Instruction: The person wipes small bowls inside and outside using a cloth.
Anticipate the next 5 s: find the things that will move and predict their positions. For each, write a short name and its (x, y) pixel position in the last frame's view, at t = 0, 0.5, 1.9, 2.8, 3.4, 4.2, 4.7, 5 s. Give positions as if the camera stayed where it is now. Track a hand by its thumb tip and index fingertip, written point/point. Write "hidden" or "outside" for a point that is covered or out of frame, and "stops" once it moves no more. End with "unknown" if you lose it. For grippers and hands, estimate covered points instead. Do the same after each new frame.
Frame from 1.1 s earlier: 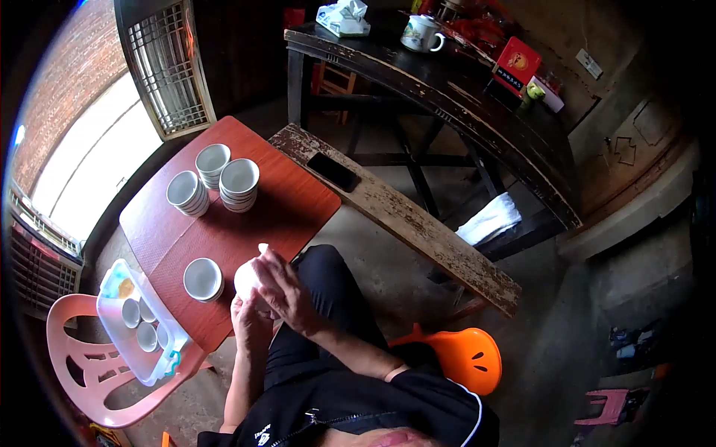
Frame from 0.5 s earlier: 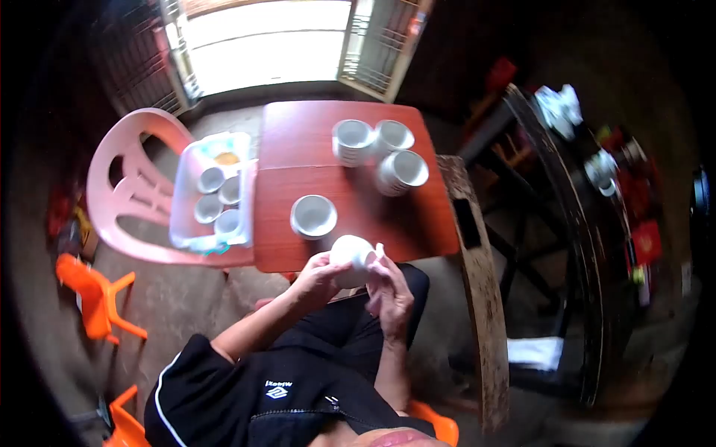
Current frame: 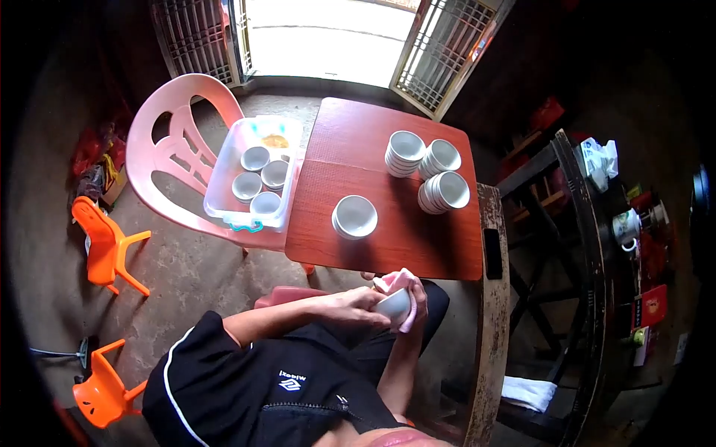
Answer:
small white bowl: (393, 306) (407, 295) (399, 273) (401, 263) (384, 257) (386, 270) (386, 268) (392, 272)
pale pink cloth: (403, 288) (421, 284) (412, 273) (396, 275) (377, 280) (373, 284) (375, 280) (398, 279)
left hand: (386, 325)/(391, 318) (395, 323)/(405, 312) (397, 282)/(408, 280) (402, 261)/(411, 253) (372, 239)/(384, 236) (398, 250)/(408, 257) (381, 230)/(400, 254) (393, 266)/(403, 248)
right hand: (401, 295)/(398, 280) (423, 280)/(407, 275) (418, 281)/(425, 259) (377, 294)/(385, 281) (363, 292)/(373, 274) (362, 302)/(359, 286) (370, 298)/(372, 288) (397, 281)/(386, 286)

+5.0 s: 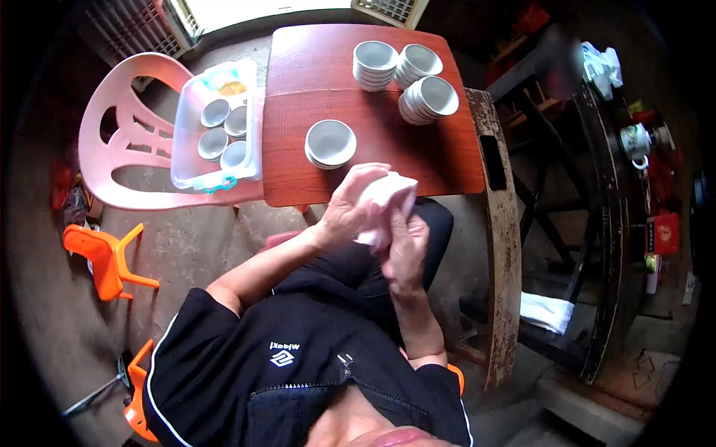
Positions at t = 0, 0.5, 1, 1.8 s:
small white bowl: (378, 201) (374, 202) (373, 202) (382, 225)
pale pink cloth: (387, 208) (392, 211) (392, 208) (393, 234)
left hand: (377, 195)/(387, 170) (373, 225)/(392, 175) (364, 238)/(384, 180) (373, 252)/(372, 243)
right hand: (387, 211)/(375, 218) (400, 211)/(390, 208) (405, 209)/(398, 194) (388, 211)/(379, 206)

